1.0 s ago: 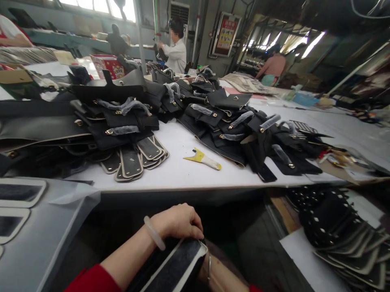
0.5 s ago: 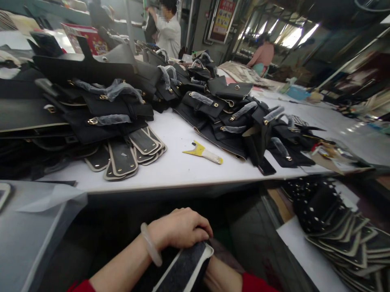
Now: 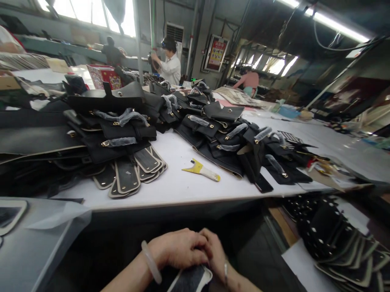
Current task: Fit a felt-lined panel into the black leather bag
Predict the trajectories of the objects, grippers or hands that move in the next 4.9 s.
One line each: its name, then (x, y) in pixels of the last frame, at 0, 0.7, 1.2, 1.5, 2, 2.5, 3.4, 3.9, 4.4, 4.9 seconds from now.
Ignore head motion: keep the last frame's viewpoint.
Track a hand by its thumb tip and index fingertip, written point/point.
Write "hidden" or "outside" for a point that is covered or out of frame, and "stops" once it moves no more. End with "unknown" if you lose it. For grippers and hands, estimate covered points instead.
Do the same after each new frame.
yellow notched scraper tool: (202, 170) (222, 195) outside outside outside outside outside (213, 259) (183, 231) (177, 236)
black leather bag: (183, 282) outside outside outside outside (169, 291) outside outside outside outside
white-edged felt-lined panel: (191, 281) outside outside outside outside outside outside outside outside outside
left hand: (203, 263)/(214, 263) (207, 264)/(211, 252) (207, 260)/(213, 231) (207, 259)/(214, 229) (206, 257)/(216, 243) (202, 257)/(213, 233) (186, 249)/(189, 227) (188, 256)/(192, 247) (189, 259)/(197, 262) (189, 253)/(196, 264)
right hand: (194, 229)/(195, 236) (224, 200)/(216, 198) (220, 277)/outside (218, 280)/outside (214, 279)/outside (202, 274)/outside outside (206, 256)/(196, 251) (178, 234)/(177, 258) (172, 246)/(174, 247)

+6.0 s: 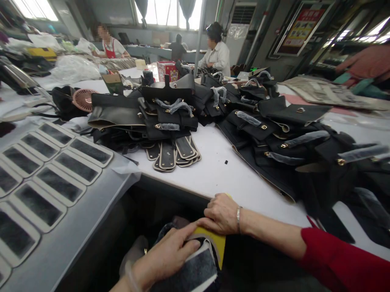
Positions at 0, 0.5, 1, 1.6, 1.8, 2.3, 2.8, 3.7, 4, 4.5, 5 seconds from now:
yellow notched scraper tool: (216, 236) (219, 237) (219, 244) (216, 266) (216, 270) (225, 246) (219, 241) (217, 234) (190, 238) (128, 273) (107, 283)
black leather bag: (186, 268) (186, 269) (182, 272) (171, 291) outside (179, 289) (182, 287) outside outside outside outside
white-edged felt-lined panel: (192, 270) (194, 271) (190, 274) outside outside (179, 281) (183, 281) (166, 291) outside outside outside
left hand: (199, 241)/(206, 227) (198, 243)/(202, 245) (199, 244)/(204, 246) (201, 252)/(206, 260) (203, 241)/(209, 256) (202, 247)/(207, 252) (203, 243)/(207, 246) outside/(112, 271) outside/(116, 283) outside/(108, 290) outside
right hand: (198, 221)/(211, 221) (198, 224)/(212, 223) (199, 226)/(213, 229) (200, 235)/(214, 248) (200, 240)/(215, 254) (228, 226)/(214, 243) (208, 242)/(207, 241) (206, 240)/(205, 238) (186, 240)/(188, 226) (109, 268)/(128, 260) outside/(103, 274)

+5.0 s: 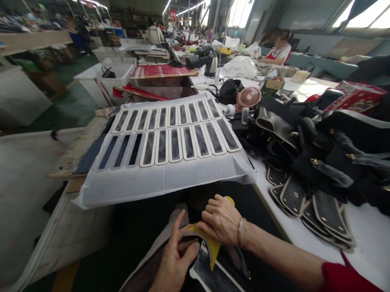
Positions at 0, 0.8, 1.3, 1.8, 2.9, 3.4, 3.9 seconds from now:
yellow notched scraper tool: (212, 235) (219, 245) (227, 262) (228, 262) (213, 250) (251, 248) (212, 232)
black leather bag: (210, 274) (215, 282) (215, 287) (216, 283) outside outside outside
white-edged felt-lined panel: (213, 274) (220, 281) (220, 287) (220, 282) outside outside outside
left hand: (195, 240)/(183, 214) (205, 247)/(210, 244) (199, 247)/(210, 246) (201, 249)/(208, 255) (202, 247)/(208, 253) (202, 248)/(211, 241) (203, 246)/(210, 249)
right hand: (196, 223)/(208, 224) (202, 232)/(213, 232) (213, 239)/(221, 248) (215, 241)/(223, 249) (206, 228)/(210, 240) (234, 224)/(231, 242) (199, 225)/(201, 237)

